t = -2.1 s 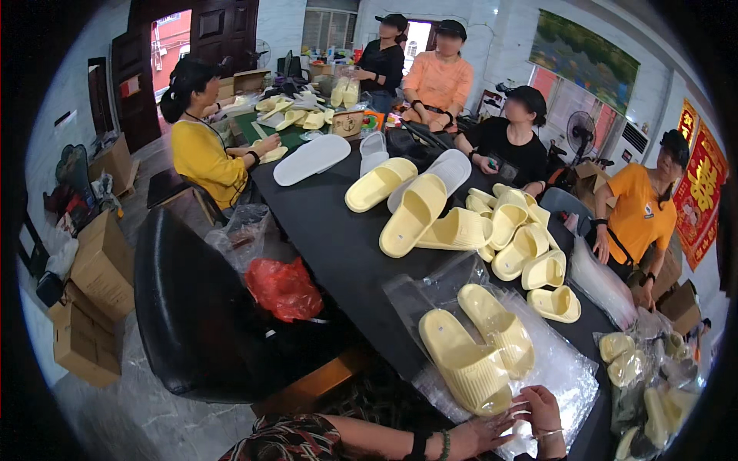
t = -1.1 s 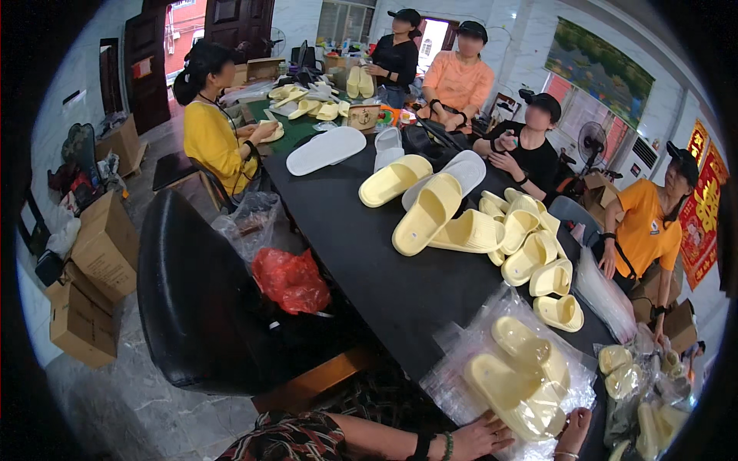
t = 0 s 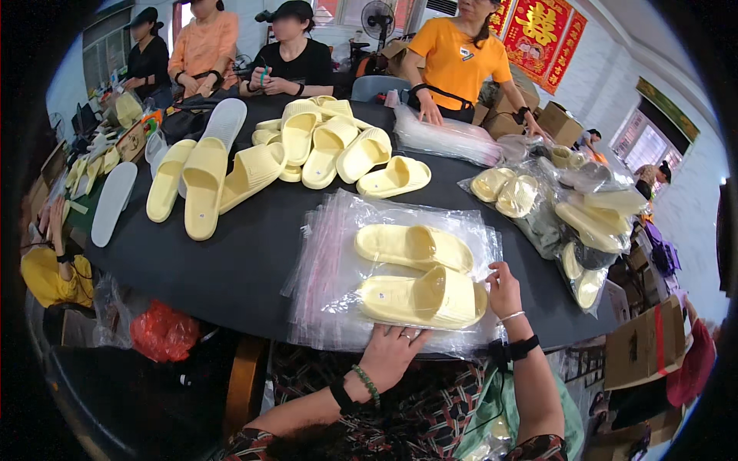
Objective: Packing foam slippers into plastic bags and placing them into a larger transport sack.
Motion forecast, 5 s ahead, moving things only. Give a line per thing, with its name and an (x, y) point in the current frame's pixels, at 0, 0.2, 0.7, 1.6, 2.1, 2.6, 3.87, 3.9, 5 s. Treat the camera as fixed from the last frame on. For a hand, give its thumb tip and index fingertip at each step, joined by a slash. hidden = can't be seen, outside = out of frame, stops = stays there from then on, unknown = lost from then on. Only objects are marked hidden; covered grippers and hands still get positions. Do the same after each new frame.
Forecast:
left hand: (410, 351)/(430, 327) (409, 351)/(429, 325) (412, 359)/(428, 328) (347, 184)/(347, 204) (342, 179)/(350, 186) (344, 238)/(350, 245) (377, 291)/(397, 257) (377, 288)/(397, 253) (412, 282)/(408, 267)
right hand: (493, 279)/(493, 268) (491, 279)/(492, 268) (469, 271)/(475, 248) stops

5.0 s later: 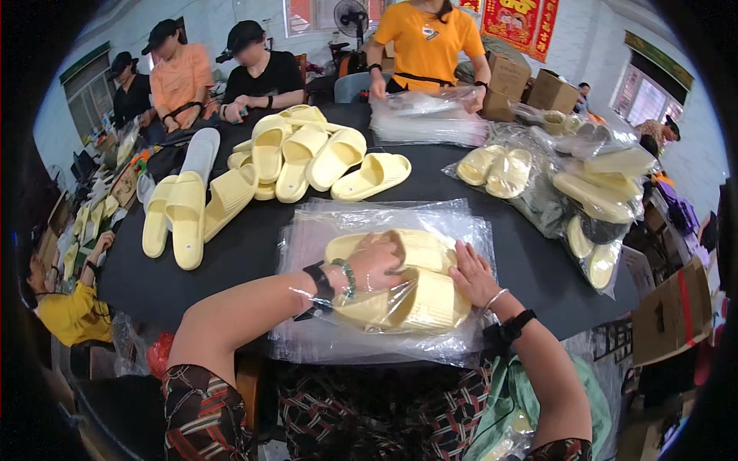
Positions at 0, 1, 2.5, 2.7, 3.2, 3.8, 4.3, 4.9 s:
pair of yellow foam slippers: (400, 280) (346, 227) (149, 188) (131, 234) stops
clear plastic bag: (390, 274) (404, 281) (391, 276) stops
left hand: (397, 285)/(393, 269) (332, 232)/(327, 219) (139, 180)/(126, 184) (190, 212)/(179, 197) (390, 330)/(379, 290) (423, 349)/(421, 311) (418, 353)/(416, 318) (389, 342)/(398, 312)

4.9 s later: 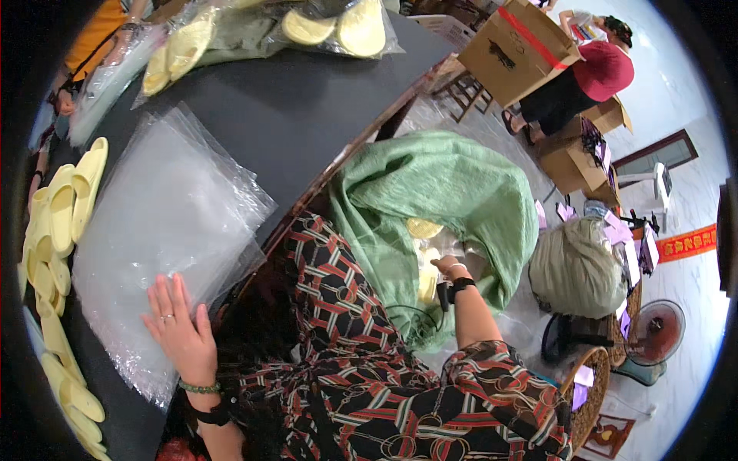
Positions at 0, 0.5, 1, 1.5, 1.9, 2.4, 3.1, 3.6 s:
pair of yellow foam slippers: (428, 274) (431, 271) (482, 264) (372, 13) (119, 253) (119, 267) (125, 262) (143, 245)
clear plastic bag: (434, 274) (438, 271) (473, 263) outside (119, 264) (126, 276) (129, 268) (145, 258)
right hand: (433, 260)/(443, 264) (424, 278)/(430, 285) (500, 256)/(495, 254) (451, 63)/(453, 8) (187, 267)/(151, 256) (210, 182)/(209, 137) (236, 217)/(220, 166) (170, 129)/(181, 112)

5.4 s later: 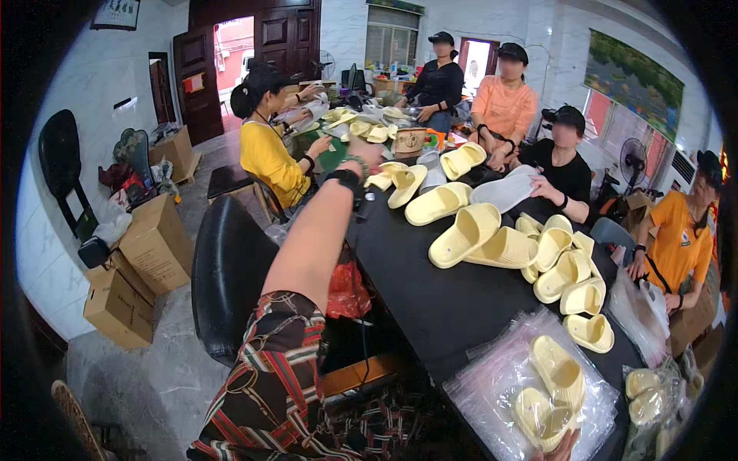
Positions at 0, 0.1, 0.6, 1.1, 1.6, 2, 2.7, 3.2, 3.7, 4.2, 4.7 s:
left hand: (373, 141)/(362, 144) (323, 140)/(330, 154) (352, 169)/(349, 168) (480, 345)/(486, 319) (493, 365)/(487, 356) (496, 381)/(493, 376) (466, 380)/(471, 361) (489, 378)/(492, 363) (486, 388)/(499, 361) stops

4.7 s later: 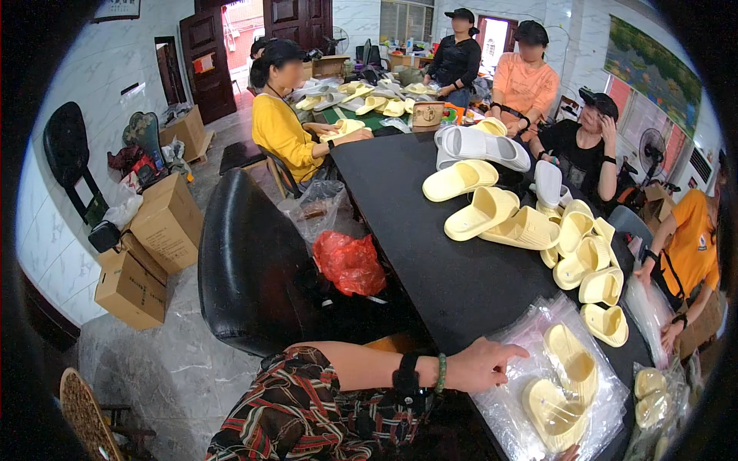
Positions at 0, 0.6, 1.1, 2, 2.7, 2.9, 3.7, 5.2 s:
pair of yellow foam slippers: (562, 386) (562, 386) (562, 386) (562, 386) (562, 386) (562, 407) (555, 391) (533, 353)
clear plastic bag: (553, 379) (554, 381) (552, 392) (555, 398) (550, 393) (550, 400) (550, 392) (553, 392)
left hand: (504, 380)/(525, 356) (508, 375)/(527, 350) (553, 340)/(541, 330) (569, 332)/(560, 329) (528, 368)/(554, 366) (528, 391)/(566, 386) (556, 402)/(561, 381) (533, 360)/(538, 347)
right hand: (539, 460)/(576, 447) outside/(573, 445) (579, 437)/(602, 426) (577, 455)/(607, 438) outside/(584, 431) outside/(582, 439) outside/(588, 439) outside/(573, 445)

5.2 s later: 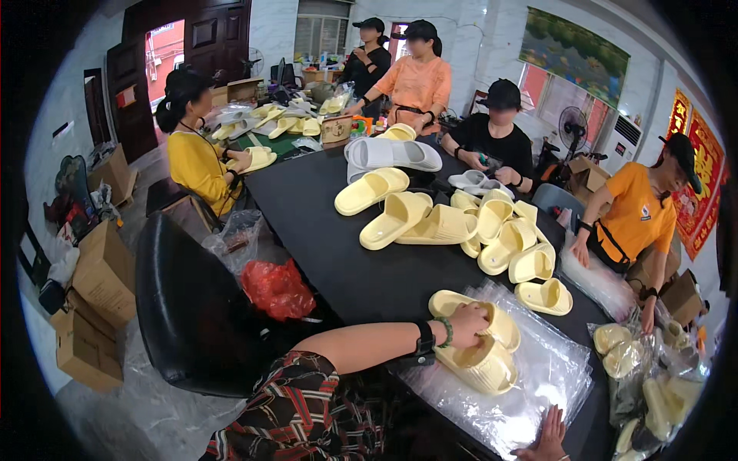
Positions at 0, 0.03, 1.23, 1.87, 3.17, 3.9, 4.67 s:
pair of yellow foam slippers: (475, 340) (475, 340) (537, 384) (546, 372) (450, 234) (416, 200) (416, 200)
left hand: (478, 346)/(480, 332) (478, 346)/(480, 333) (539, 383)/(538, 369) (547, 372)/(542, 364) (453, 231)/(443, 221) (493, 408)/(512, 376) (493, 432)/(518, 408)
right hand: (513, 455)/(548, 411) (513, 455)/(547, 411) (502, 439)/(553, 420) (499, 437)/(547, 425) (504, 443)/(550, 428) (502, 440)/(549, 425) (497, 443)/(528, 427)

